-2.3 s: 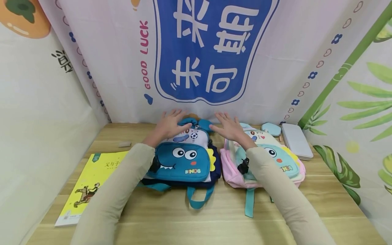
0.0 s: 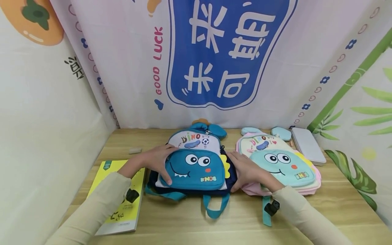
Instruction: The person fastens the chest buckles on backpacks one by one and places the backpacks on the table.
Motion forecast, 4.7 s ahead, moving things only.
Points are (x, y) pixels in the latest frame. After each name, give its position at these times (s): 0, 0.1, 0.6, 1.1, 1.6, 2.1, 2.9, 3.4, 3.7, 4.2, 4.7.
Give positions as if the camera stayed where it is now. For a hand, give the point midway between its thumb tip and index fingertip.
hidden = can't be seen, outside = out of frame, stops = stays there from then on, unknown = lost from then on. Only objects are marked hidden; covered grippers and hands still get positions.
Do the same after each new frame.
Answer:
navy and teal dinosaur backpack: (193, 164) (193, 164) (193, 162) (193, 160) (194, 159) (200, 154) (205, 149) (200, 150) (191, 149) (182, 149) (180, 150)
right hand: (222, 170) (221, 170) (222, 164) (222, 156) (222, 144) (220, 135) (207, 120) (195, 120) (185, 122) (178, 123) (180, 123)

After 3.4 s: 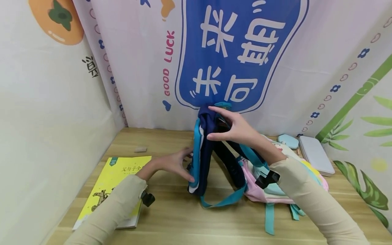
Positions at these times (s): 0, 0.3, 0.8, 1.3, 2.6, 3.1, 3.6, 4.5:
navy and teal dinosaur backpack: (205, 151) (197, 150) (188, 149) (186, 151) (174, 147) (174, 146) (176, 150) (189, 159)
left hand: (192, 162) (183, 162) (176, 125) (183, 124) (159, 121) (156, 122) (154, 128) (158, 148)
right hand: (202, 121) (192, 122) (185, 122) (187, 123) (214, 131) (216, 144) (206, 159) (206, 174)

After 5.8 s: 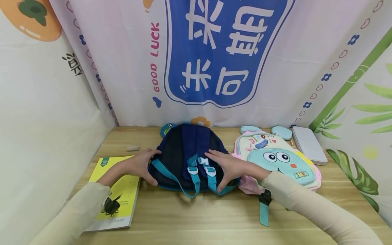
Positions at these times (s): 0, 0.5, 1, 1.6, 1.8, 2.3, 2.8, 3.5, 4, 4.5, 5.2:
left hand: (155, 166) (157, 167) (160, 152) (195, 151) (196, 156) (194, 159) (192, 165) (192, 166) (191, 166) (185, 167) (185, 167)

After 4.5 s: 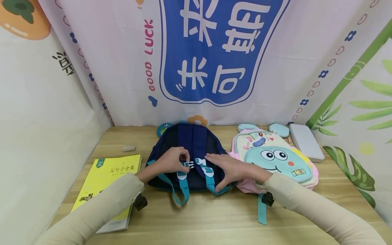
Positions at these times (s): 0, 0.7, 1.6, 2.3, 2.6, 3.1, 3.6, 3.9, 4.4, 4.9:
right hand: (205, 172) (203, 174) (201, 174) (184, 166) (183, 166) (183, 166) (189, 163) stops

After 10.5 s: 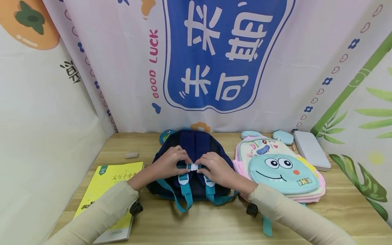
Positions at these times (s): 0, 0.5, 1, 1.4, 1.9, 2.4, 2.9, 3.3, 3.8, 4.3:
left hand: (185, 169) (185, 170) (185, 172) (185, 173) (187, 172) (201, 164) (228, 166) (247, 175) (256, 181) (255, 183)
right hand: (191, 168) (191, 170) (191, 172) (191, 173) (191, 172) (206, 166) (234, 157) (265, 155) (289, 161) (300, 170)

